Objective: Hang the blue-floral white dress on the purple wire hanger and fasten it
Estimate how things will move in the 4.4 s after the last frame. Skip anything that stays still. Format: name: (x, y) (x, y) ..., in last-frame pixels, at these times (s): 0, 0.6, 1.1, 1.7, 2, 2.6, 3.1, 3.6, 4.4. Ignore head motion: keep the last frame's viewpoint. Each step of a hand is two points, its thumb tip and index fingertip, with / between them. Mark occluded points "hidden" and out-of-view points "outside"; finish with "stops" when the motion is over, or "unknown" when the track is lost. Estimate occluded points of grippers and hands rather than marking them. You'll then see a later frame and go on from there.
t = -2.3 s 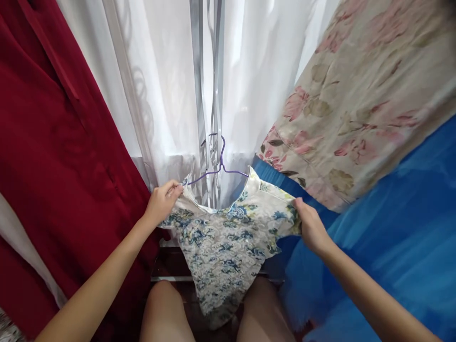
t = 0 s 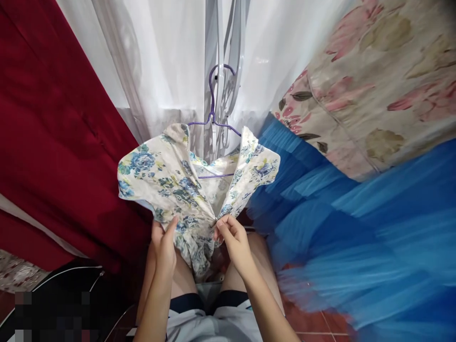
blue-floral white dress: (192, 204) (212, 198) (201, 198) (204, 205) (202, 199) (228, 216) (232, 258) (263, 279) (221, 219)
left hand: (176, 221)/(165, 212) (205, 237)/(204, 241) (222, 248)/(222, 254) (209, 164)/(214, 158) (174, 132)/(179, 133) (176, 194)/(178, 197) (236, 229)/(242, 231) (229, 274)/(229, 274) (162, 201)/(169, 200)
right hand: (219, 221)/(218, 233) (206, 227)/(206, 236) (219, 143)/(216, 153) (215, 166)/(218, 176) (213, 173)/(218, 183) (239, 216)/(241, 224) (223, 279)/(217, 264) (287, 246)/(293, 258) (248, 146)/(245, 155)

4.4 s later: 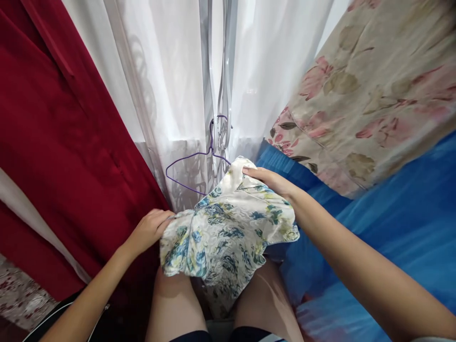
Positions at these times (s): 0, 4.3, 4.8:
blue-floral white dress: (224, 237) (215, 224) (217, 221)
right hand: (242, 172)/(240, 180) (227, 252)/(228, 261) (235, 250)/(237, 263)

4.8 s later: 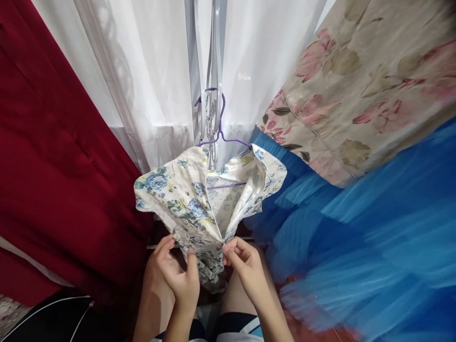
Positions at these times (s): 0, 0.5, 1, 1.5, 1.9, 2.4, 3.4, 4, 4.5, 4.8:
blue-floral white dress: (205, 214) (218, 213) (203, 209) (208, 209) (222, 212) (218, 202) (240, 224) (226, 268) (251, 279) (254, 278)
left hand: (193, 248)/(178, 240) (215, 253)/(215, 255) (215, 255)/(215, 264) (209, 253)/(210, 254) (219, 190)/(224, 179) (179, 157)/(179, 162) (199, 219)/(198, 229) (210, 243)/(209, 217) (199, 265)/(181, 268) (187, 251)/(176, 261)
right hand: (224, 244)/(227, 257) (220, 250)/(221, 263) (228, 197)/(228, 208) (226, 173)/(222, 180) (227, 192)/(228, 203) (221, 195)/(225, 205) (242, 237)/(244, 244) (227, 264)/(218, 250) unknown

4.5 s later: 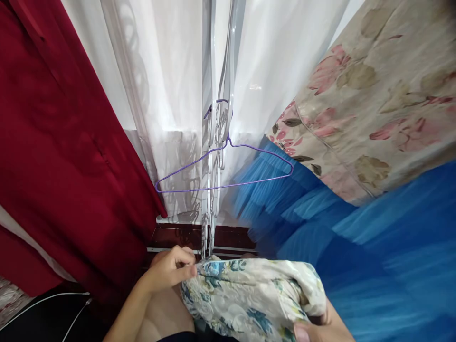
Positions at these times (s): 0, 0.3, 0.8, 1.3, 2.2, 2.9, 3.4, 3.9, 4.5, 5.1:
blue-floral white dress: (253, 296) (257, 295) (193, 222) (195, 222) (215, 233) (216, 234) (222, 231) (228, 240) (223, 247) (224, 248)
purple wire hanger: (227, 160) (227, 160) (227, 160) (227, 160) (231, 153) (234, 159) (241, 158) (241, 155) (237, 161) (238, 158)
left hand: (199, 275)/(180, 276) (188, 258)/(175, 268) (158, 183)/(161, 175) (183, 161)/(179, 169) (187, 195)/(168, 195) (177, 181)/(177, 174) (168, 191)/(165, 191) (171, 200)/(170, 187) (154, 208)/(159, 199) (156, 193)/(154, 184)

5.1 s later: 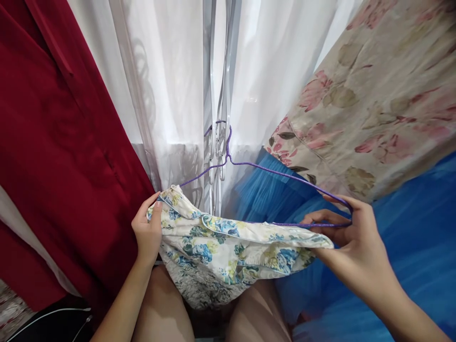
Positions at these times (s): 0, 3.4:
blue-floral white dress: (224, 255) (225, 233)
purple wire hanger: (232, 175) (225, 169)
left hand: (161, 204)/(159, 195) (154, 183)/(160, 182)
right hand: (300, 241)/(328, 199) (303, 219)/(281, 211)

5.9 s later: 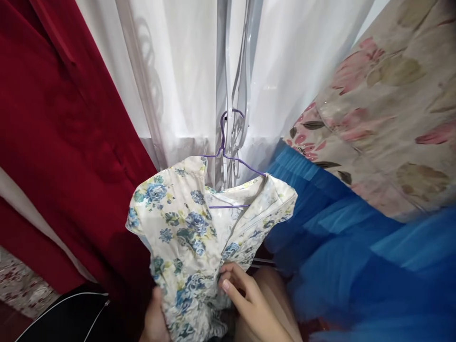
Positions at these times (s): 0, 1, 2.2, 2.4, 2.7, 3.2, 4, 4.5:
blue-floral white dress: (199, 242) (216, 230) (224, 253) (225, 249) (217, 215) (239, 248) (236, 293) (317, 331)
right hand: (223, 281)/(220, 279) (212, 279)/(212, 294) (229, 197)/(231, 211) (221, 200)/(226, 214) (223, 224)/(232, 238) (260, 250)/(262, 264) (247, 289)/(235, 280) (368, 285)/(367, 303)

